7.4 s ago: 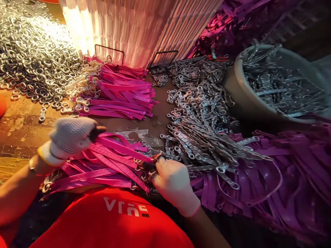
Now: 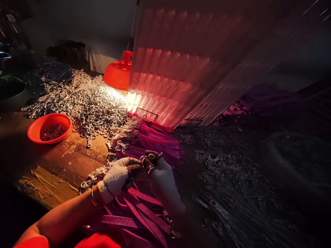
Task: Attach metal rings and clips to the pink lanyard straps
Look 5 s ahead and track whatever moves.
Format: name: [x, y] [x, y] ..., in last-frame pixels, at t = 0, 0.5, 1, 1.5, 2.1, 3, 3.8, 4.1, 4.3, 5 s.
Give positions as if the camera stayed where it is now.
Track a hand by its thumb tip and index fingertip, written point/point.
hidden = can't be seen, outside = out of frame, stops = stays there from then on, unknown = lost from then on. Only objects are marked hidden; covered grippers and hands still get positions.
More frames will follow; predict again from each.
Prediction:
handful of metal clips: [132, 176] [137, 176] [170, 160] hidden hidden [158, 197] [158, 197] [157, 200] [157, 204] [141, 190]
pink lanyard strap: hidden hidden hidden hidden [159, 154] [151, 162] [146, 163] [145, 164] [145, 165] [162, 183]
flat metal link with ring: [149, 164] [154, 173] [181, 161] [192, 196] [177, 196] [168, 193] [167, 196] [165, 197] [163, 202] hidden
left hand: [143, 164]/[143, 167] [147, 170]/[142, 172] [180, 162]/[175, 165] [171, 164]/[170, 163] [181, 163]/[179, 163] [174, 190]/[163, 197] [167, 199]/[162, 204] [167, 200]/[161, 205] [159, 202]/[158, 209] [153, 175]/[152, 182]
right hand: [143, 159]/[144, 154] [155, 178]/[147, 161] [181, 172]/[180, 171] [194, 200]/[185, 195] [183, 206]/[175, 202] [175, 209]/[164, 193] [175, 205]/[165, 191] [174, 211]/[166, 204] [170, 214]/[165, 211] [220, 214]/[217, 212]

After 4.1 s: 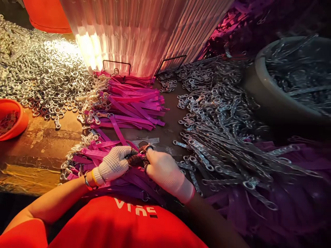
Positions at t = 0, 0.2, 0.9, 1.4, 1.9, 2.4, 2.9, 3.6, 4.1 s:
handful of metal clips: [132, 160] [134, 163] [110, 159] [132, 163] [131, 165] [130, 168] [134, 164] [134, 150] [125, 168]
pink lanyard strap: [118, 131] [119, 132] [132, 145] hidden hidden hidden hidden hidden hidden
pink lanyard strap: hidden hidden hidden hidden hidden hidden hidden [103, 138] [110, 133]
flat metal link with ring: hidden hidden hidden [185, 149] [141, 165] [147, 153] [153, 154] [155, 145] [147, 160]
left hand: [141, 157]/[137, 163] [136, 161]/[136, 166] [120, 140]/[122, 147] [138, 146]/[145, 149] unknown
right hand: [151, 163]/[145, 158] [148, 166]/[145, 164] [192, 150]/[191, 149] [197, 151]/[189, 148] [142, 165]/[134, 155] [154, 160]/[144, 147] [152, 152]/[150, 157] [158, 146]/[155, 147] [154, 167]/[145, 164]

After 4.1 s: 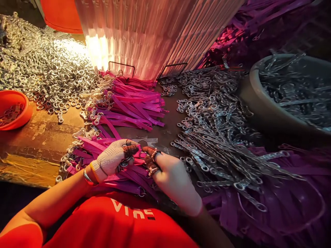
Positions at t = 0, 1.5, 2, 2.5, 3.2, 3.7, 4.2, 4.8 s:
handful of metal clips: [124, 162] [65, 145] [134, 160] [128, 162] [127, 167] [128, 165] [124, 149] [129, 144]
pink lanyard strap: [112, 128] [112, 159] hidden hidden hidden hidden hidden hidden
flat metal link with ring: [146, 156] [160, 166] hidden hidden hidden hidden hidden hidden
flat metal link with ring: hidden hidden [178, 143] [145, 152] [159, 150] [147, 156] [148, 149] [148, 141]
left hand: [141, 146]/[137, 152] [83, 134]/[89, 123] [142, 146]/[152, 146] [138, 145]/[143, 149] [143, 155]/[139, 160] [143, 152]/[139, 159] [133, 138]/[136, 136] [143, 133]/[145, 135]
right hand: [152, 163]/[143, 159] [170, 169]/[168, 168] [182, 148]/[176, 144] [149, 156]/[138, 147] [151, 159]/[145, 145] [145, 161]/[146, 168] unknown

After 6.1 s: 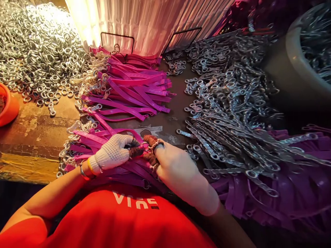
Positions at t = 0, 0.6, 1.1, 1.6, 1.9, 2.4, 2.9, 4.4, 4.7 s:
handful of metal clips: [131, 148] [124, 147] [130, 149] [140, 158] [141, 167] [140, 168] [127, 129] [137, 150] [138, 149]
pink lanyard strap: [110, 129] [132, 133] hidden hidden hidden hidden hidden hidden hidden
pink lanyard strap: hidden hidden hidden hidden hidden hidden [135, 110] [113, 129] [114, 128]
flat metal link with ring: [148, 147] [147, 154] hidden hidden hidden hidden hidden hidden hidden
flat metal link with ring: hidden hidden [184, 129] [239, 128] [160, 155] [158, 156] [147, 128] [154, 149] [155, 149]
left hand: [142, 150]/[138, 154] [128, 152]/[133, 153] [140, 137]/[146, 133] [154, 142]/[152, 145] [161, 151]/[161, 156] [161, 152]/[153, 164] [131, 107]/[146, 112] [151, 150]/[148, 154] [151, 149]/[149, 156]
right hand: [157, 155]/[148, 151] [145, 160]/[150, 162] [188, 138]/[185, 135] [214, 127]/[202, 118] [160, 154]/[151, 147] [155, 163]/[165, 169] [149, 129]/[145, 128] [164, 159]/[157, 154] [163, 156]/[154, 146]

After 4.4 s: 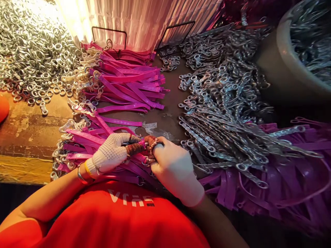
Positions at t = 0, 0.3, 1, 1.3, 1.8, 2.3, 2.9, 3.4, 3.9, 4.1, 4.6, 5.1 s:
handful of metal clips: [129, 147] [131, 146] [120, 146] [115, 146] [128, 148] [126, 151] [123, 155] [121, 142] [119, 132] [130, 132] [120, 147] [132, 146]
pink lanyard strap: [106, 127] [107, 126] [123, 139] hidden hidden hidden hidden hidden hidden hidden hidden hidden
pink lanyard strap: hidden hidden hidden hidden hidden hidden [115, 122] [115, 122] [135, 125] [101, 121] [101, 123] [110, 129]
flat metal link with ring: [148, 146] [148, 146] [155, 154] hidden hidden hidden hidden hidden hidden hidden hidden hidden
flat metal link with ring: hidden hidden hidden [185, 121] [165, 129] [141, 135] [152, 132] [151, 139] [142, 130] [148, 133] [142, 139] [141, 141]
right hand: [157, 156]/[150, 151] [156, 153]/[147, 143] [162, 157]/[161, 158] [186, 130]/[186, 131] [155, 138]/[148, 125] [142, 146]/[133, 129] [143, 139]/[141, 125] [148, 142]/[144, 141] [144, 133]/[142, 133] [146, 139]/[144, 140] [151, 147]/[142, 144] [152, 148]/[142, 145]

